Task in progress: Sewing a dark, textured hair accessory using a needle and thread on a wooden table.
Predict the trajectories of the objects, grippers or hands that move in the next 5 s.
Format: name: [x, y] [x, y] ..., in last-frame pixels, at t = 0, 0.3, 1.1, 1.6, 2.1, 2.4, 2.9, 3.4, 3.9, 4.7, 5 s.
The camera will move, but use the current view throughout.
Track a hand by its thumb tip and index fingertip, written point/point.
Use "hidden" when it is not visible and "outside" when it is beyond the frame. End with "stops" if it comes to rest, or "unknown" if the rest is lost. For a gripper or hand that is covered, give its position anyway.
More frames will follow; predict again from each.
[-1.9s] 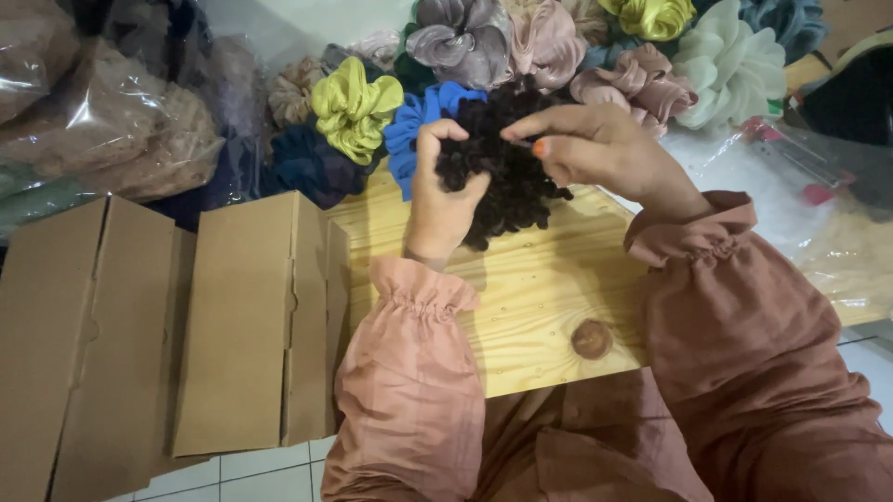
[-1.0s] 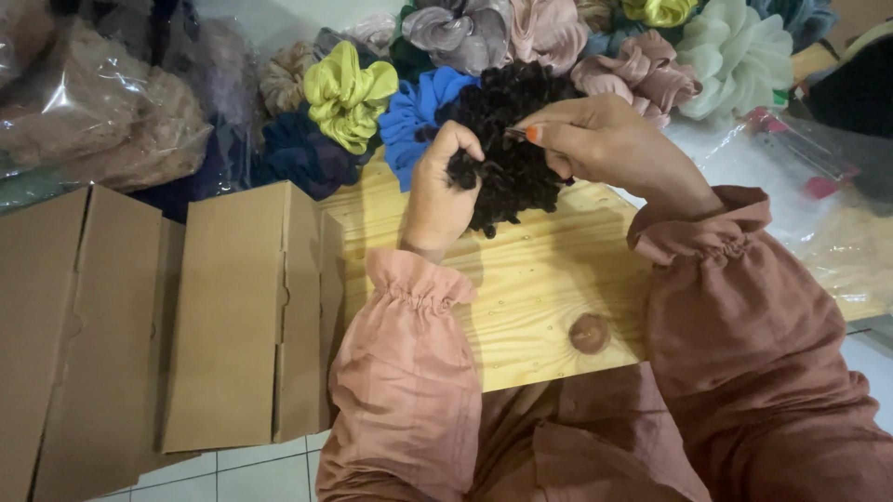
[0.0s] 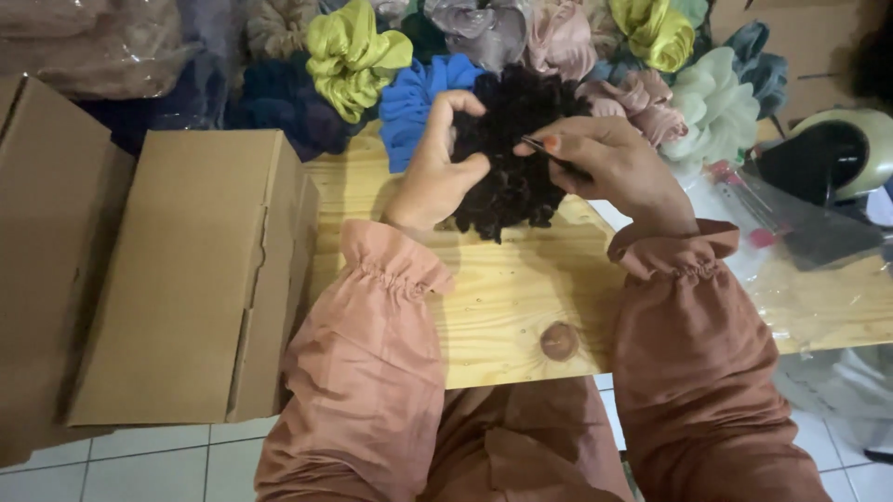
dark ruffled scrunchie: [513, 151] [519, 138] [516, 146] [518, 145] [517, 144] [516, 145] [518, 147] [517, 147] [518, 128] stops
small metal sewing tool: [544, 149] [555, 139] [538, 145] [542, 139] [551, 142] [571, 136] [558, 155] [547, 146] [595, 117] [568, 134] [549, 143]
left hand: [480, 155]/[476, 104] [486, 155]/[507, 113] [502, 147]/[491, 132] [503, 149]/[492, 135] [497, 150]/[501, 111] [490, 165]/[497, 164] [517, 159]/[490, 167] [511, 170]/[491, 168] [500, 156]/[483, 150] [503, 134]/[475, 152] [510, 149]/[486, 154]
right hand: [543, 139]/[519, 147] [560, 134]/[531, 136] [544, 145]/[518, 135] [555, 137]/[532, 135] [558, 138]/[537, 136] [570, 120]/[535, 131] [561, 147]/[533, 157] [555, 142]/[531, 157] [603, 108]/[565, 120] [576, 132]/[544, 138] [560, 143]/[529, 142]

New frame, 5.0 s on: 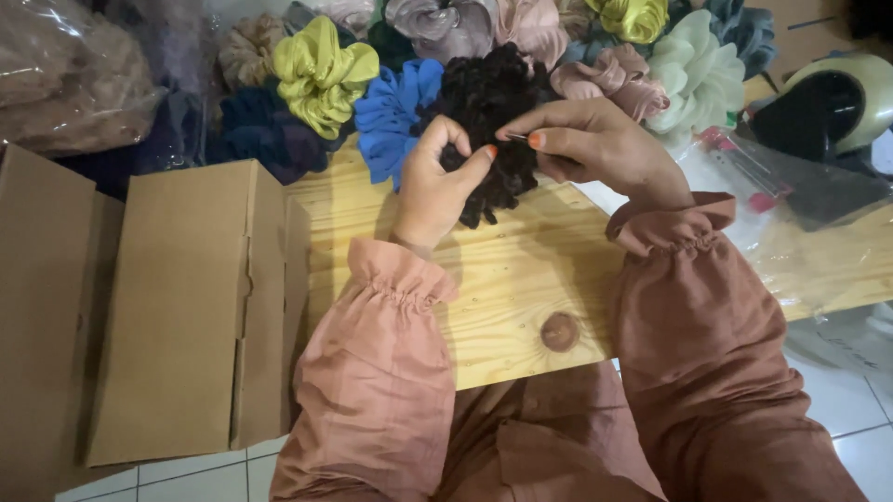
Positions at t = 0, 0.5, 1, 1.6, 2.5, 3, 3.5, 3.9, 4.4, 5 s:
dark ruffled scrunchie: [491, 125] [488, 128] [488, 131] [490, 130] [492, 134] [495, 136] [494, 140] stops
small metal sewing tool: [522, 137] [528, 131] [523, 144] [529, 123] [523, 130] [510, 139] [518, 123] [513, 134] [504, 156] [520, 126]
left hand: [486, 147]/[463, 155] [475, 143]/[452, 149] [482, 140]/[449, 145] [477, 143]/[448, 151] [471, 145]/[468, 145] [483, 151]/[474, 124] [483, 137]/[457, 114] [474, 141]/[466, 125] [481, 131]/[469, 131] [475, 159]/[458, 158]
right hand: [533, 136]/[503, 138] [540, 128]/[512, 122] [530, 149]/[505, 142] [539, 120]/[514, 126] [532, 126]/[503, 130] [520, 139]/[500, 138] [531, 124]/[502, 112] [528, 135]/[500, 127] [517, 157]/[489, 144] [529, 125]/[503, 131]

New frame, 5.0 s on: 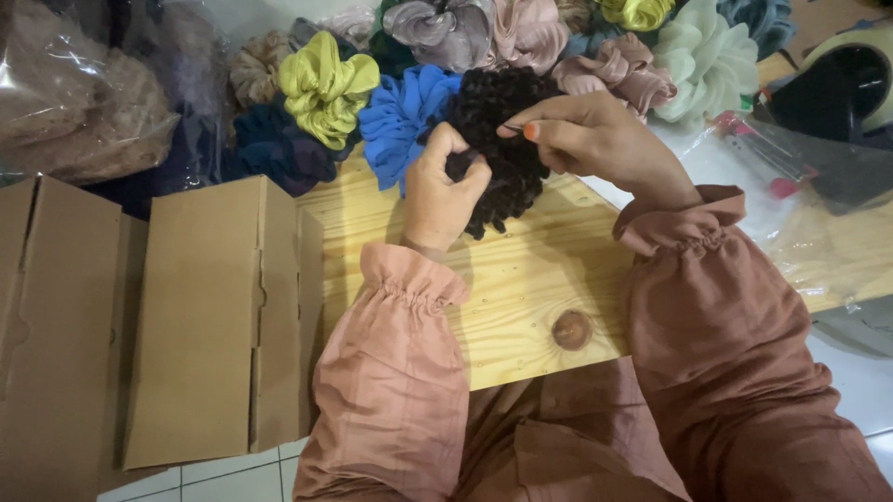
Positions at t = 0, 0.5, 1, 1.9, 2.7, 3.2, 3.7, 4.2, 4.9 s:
small metal sewing tool: [518, 127] [512, 133] [515, 126] [513, 129] [506, 144] [515, 136] [513, 126] stops
left hand: [478, 161]/[460, 162] [485, 170]/[473, 163] [481, 152]/[464, 162] [491, 158]/[475, 148] [453, 137]/[444, 143] [471, 146]/[451, 134] [467, 146]/[447, 134] [461, 148]/[445, 141] [457, 147]/[442, 138]
right hand: [526, 126]/[502, 133] [522, 134]/[502, 138] [528, 124]/[502, 129] [522, 128]/[504, 126] [518, 146]/[488, 132] [516, 123]/[489, 121] [519, 123]/[496, 120] [524, 121]/[497, 118] [517, 127]/[493, 117]

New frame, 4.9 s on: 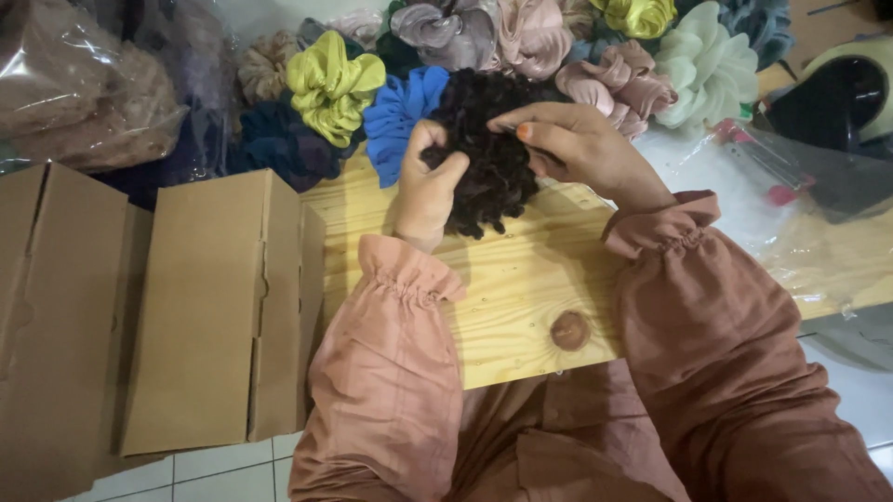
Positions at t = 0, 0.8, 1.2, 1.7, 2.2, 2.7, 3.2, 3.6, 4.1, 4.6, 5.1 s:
small metal sewing tool: [513, 130] [513, 125] [495, 164] [509, 131] [503, 143] [509, 138] [517, 128] [512, 131] [507, 137] [507, 135] [501, 154]
left hand: [459, 149]/[444, 140] [449, 150]/[436, 138] [467, 130]/[439, 128] [475, 142]/[441, 116] [470, 139]/[451, 121] [472, 154]/[475, 149] [458, 152]/[459, 149] [474, 137]/[452, 144] [475, 140]/[459, 102] [472, 139]/[464, 127] [470, 133]/[457, 149]
right hand: [518, 129]/[494, 119] [517, 128]/[495, 116] [507, 168]/[486, 151] [518, 131]/[494, 115] [511, 134]/[488, 121] [520, 139]/[496, 130] [522, 127]/[500, 128] [520, 132]/[500, 126] [520, 141]/[498, 120] [520, 138]/[498, 118] [513, 154]/[489, 135]

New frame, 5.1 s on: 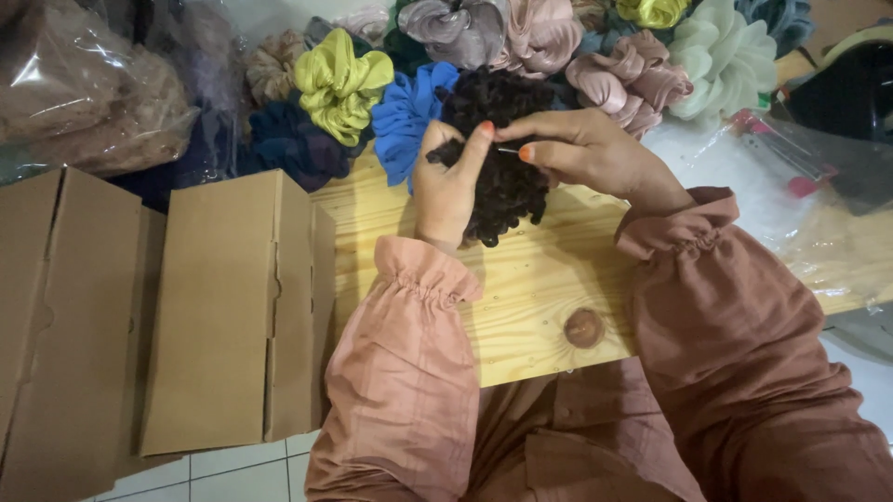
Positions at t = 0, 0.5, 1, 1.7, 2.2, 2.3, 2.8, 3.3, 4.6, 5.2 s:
small metal sewing tool: [511, 151] [515, 136] [510, 147] [511, 141] [518, 136] [515, 135] [510, 141] [501, 144] [502, 146] [537, 121]
left hand: [479, 129]/[466, 146] [479, 149]/[470, 140] [479, 138]/[467, 137] [482, 141]/[467, 144] [475, 134]/[458, 134] [471, 132]/[455, 132] [469, 138]/[453, 135] [465, 138]/[452, 140] [468, 138]/[454, 140] [476, 139]/[458, 135]
right hand: [523, 150]/[499, 131] [528, 136]/[501, 124] [521, 147]/[496, 130] [522, 138]/[501, 137] [529, 133]/[508, 132] [528, 134]/[507, 130] [517, 141]/[497, 132] [510, 142]/[490, 132] [513, 143]/[493, 131] [539, 116]/[515, 102]

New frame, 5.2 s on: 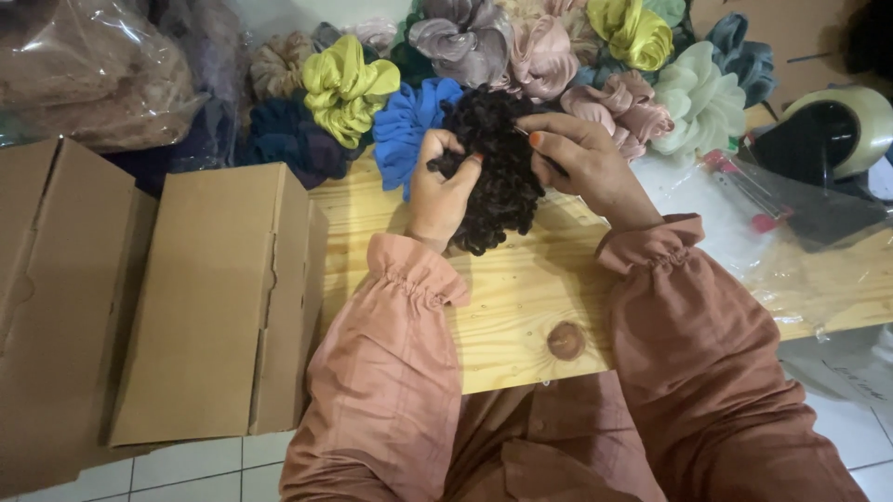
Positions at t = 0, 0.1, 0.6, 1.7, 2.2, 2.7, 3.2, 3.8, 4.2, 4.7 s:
dark ruffled scrunchie: [488, 167] [488, 168] [491, 165] [494, 166] [493, 171] [490, 176] [495, 153] [497, 144] [491, 152] [491, 159]
small metal sewing tool: [534, 142] [534, 142] [544, 137] [545, 134] [505, 167] [503, 181] [537, 154] [553, 156] [520, 156] [516, 162]
left hand: [474, 154]/[457, 149] [474, 153]/[457, 148] [470, 149]/[440, 128] [469, 164]/[473, 146] [457, 141]/[457, 148] [484, 160]/[459, 139] [478, 169]/[451, 108] [487, 162]/[478, 132] [481, 162]/[467, 133] [488, 152]/[445, 113]
right hand: [536, 137]/[514, 122] [536, 137]/[515, 123] [544, 125]/[522, 110] [546, 132]/[523, 110] [515, 168]/[493, 156] [513, 179]/[494, 166] [538, 143]/[508, 136] [555, 144]/[521, 125] [526, 159]/[509, 142] [523, 163]/[501, 146]

